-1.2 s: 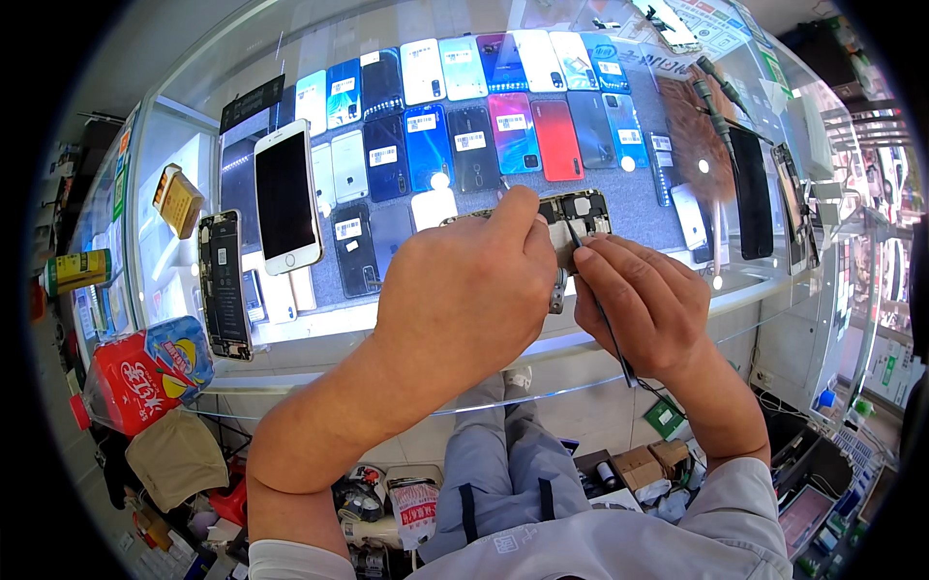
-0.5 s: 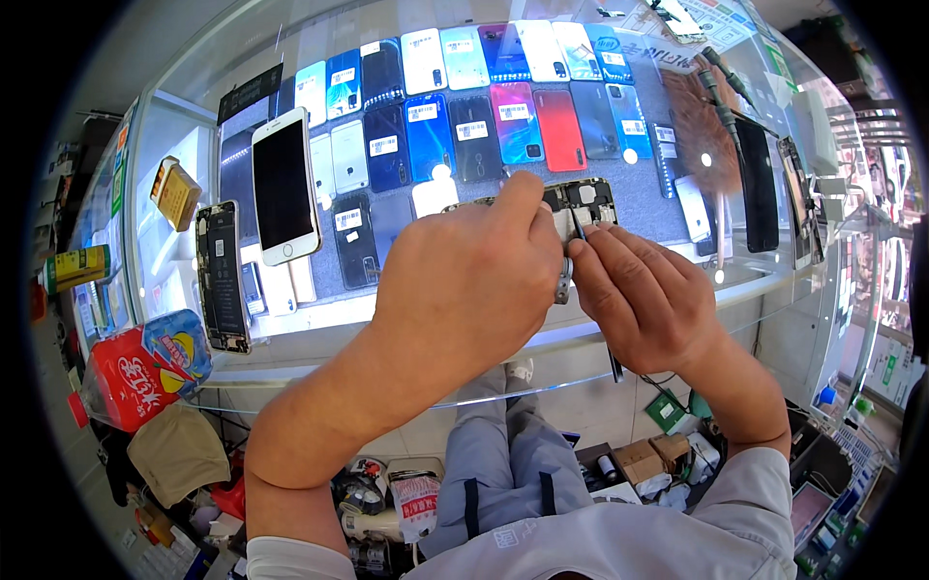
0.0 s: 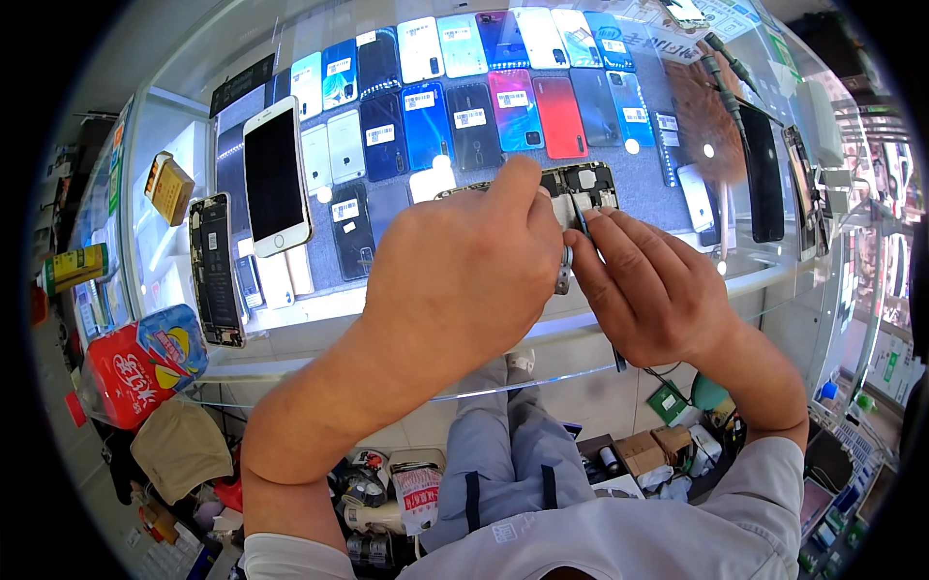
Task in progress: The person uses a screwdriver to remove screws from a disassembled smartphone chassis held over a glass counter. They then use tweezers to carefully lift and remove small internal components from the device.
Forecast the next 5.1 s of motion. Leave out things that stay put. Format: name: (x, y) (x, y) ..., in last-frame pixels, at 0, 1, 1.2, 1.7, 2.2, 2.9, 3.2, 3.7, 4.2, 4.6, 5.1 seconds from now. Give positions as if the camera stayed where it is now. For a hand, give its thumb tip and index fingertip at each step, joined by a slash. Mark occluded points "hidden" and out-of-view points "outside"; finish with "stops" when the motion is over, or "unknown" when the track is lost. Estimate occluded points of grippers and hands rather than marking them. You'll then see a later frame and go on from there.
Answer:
silver precision screwdriver: (563, 273) (487, 181) (495, 184) (512, 193) (519, 184) (504, 191) (499, 195) (501, 196) (501, 198) (499, 199) (518, 221)
dark metal tweezers: (598, 275) (616, 261) (605, 257) (595, 242) (723, 273) (630, 196) (638, 194) (658, 201) (655, 201) (652, 203) (645, 194)
open phone chassis without battery: (559, 210) (559, 210) (559, 210) (559, 210) (559, 210) (548, 246) (553, 244) (555, 245) (551, 249) stops
phone logic board: (555, 183) (555, 183) (555, 183) (555, 183) (555, 183) (550, 214) (557, 213) stops
left hand: (528, 240)/(532, 209) (477, 178)/(499, 130) (468, 192)/(499, 165) (510, 211)/(521, 176) (524, 212)/(524, 175) (476, 210)/(522, 190) (468, 215)/(522, 197) (464, 216)/(526, 197) (462, 220)/(530, 201) (462, 220)/(529, 199) (516, 281)/(519, 193)
right hand: (594, 263)/(585, 229) (604, 268)/(595, 237) (601, 259)/(586, 228) (603, 259)/(580, 225) (636, 234)/(627, 178) (591, 228)/(580, 209) (597, 226)/(588, 207) (600, 232)/(599, 211) (607, 228)/(600, 203) (602, 228)/(595, 206) (603, 231)/(593, 208)

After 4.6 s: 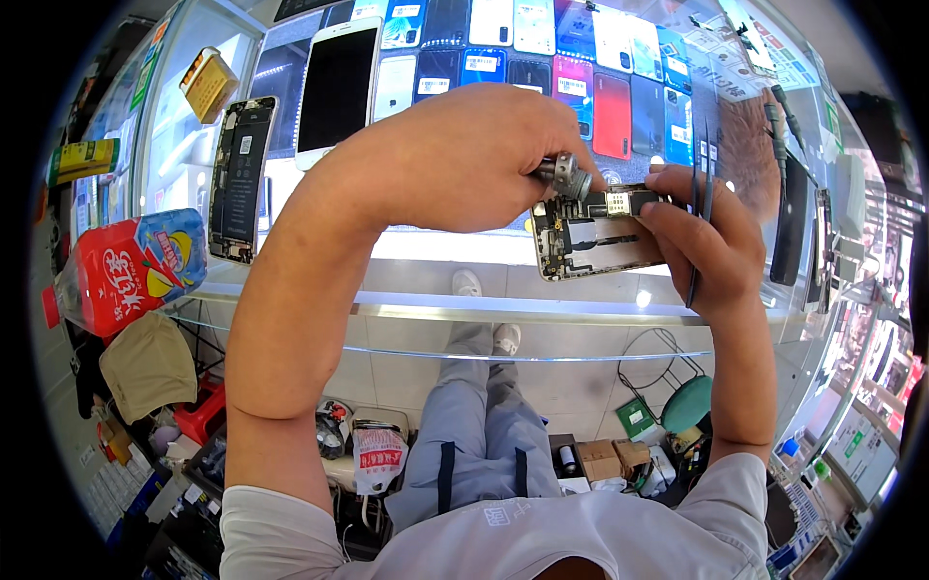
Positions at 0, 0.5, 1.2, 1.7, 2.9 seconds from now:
silver precision screwdriver: (563, 174) (576, 199) (587, 183) (593, 186) hidden
dark metal tweezers: (701, 217) (696, 208) (718, 227) (749, 211) (706, 26)
open phone chassis without battery: (602, 235) (605, 238) (607, 248) (639, 236) (639, 236)
phone logic board: (617, 203) (616, 204) (634, 213) (666, 197) outside
left hand: (521, 184)/(592, 181) (559, 256)/(584, 174) (591, 240)/(608, 162) (610, 207)/(616, 176) (631, 212)/(639, 187)
right hand: (648, 228)/(653, 206) (647, 231)/(650, 207) (664, 218)/(668, 209) (691, 207)/(706, 196) (681, 28)/(664, 1)

